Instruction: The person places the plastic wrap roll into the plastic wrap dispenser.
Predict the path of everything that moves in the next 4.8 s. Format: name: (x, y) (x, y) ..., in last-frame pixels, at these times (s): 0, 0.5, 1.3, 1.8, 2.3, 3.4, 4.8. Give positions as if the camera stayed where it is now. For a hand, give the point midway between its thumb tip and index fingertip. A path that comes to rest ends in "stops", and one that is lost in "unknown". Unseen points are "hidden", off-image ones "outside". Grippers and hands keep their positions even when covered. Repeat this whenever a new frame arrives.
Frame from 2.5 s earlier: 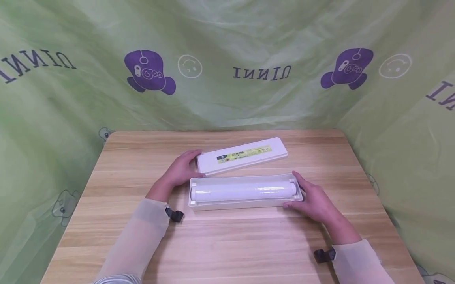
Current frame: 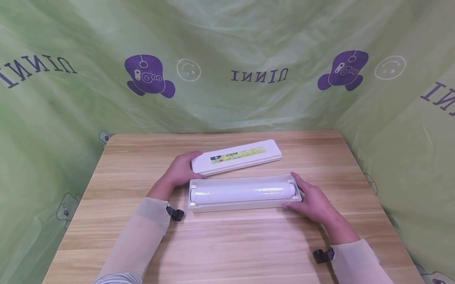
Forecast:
white dispenser lid with yellow-green label: hidden (235, 153) (234, 152) (235, 151) (237, 153) (241, 159) (245, 172)
right hand: (289, 189) (289, 189) (290, 181) (288, 164) (283, 156) (281, 157) (289, 170)

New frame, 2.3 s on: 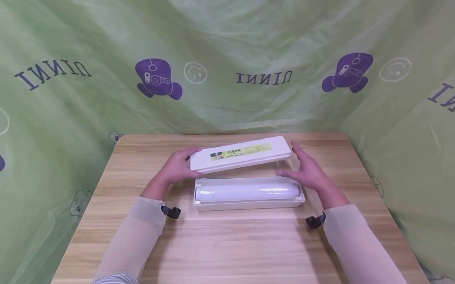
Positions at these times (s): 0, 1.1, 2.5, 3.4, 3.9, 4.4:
white dispenser lid with yellow-green label: (241, 154) (245, 160) (249, 171) (249, 178) (250, 182) (249, 183)
left hand: (202, 162) (202, 166) (205, 175) (206, 181) (206, 184) (207, 187)
right hand: (287, 157) (285, 157) (293, 170) (294, 176) (294, 180) (293, 182)

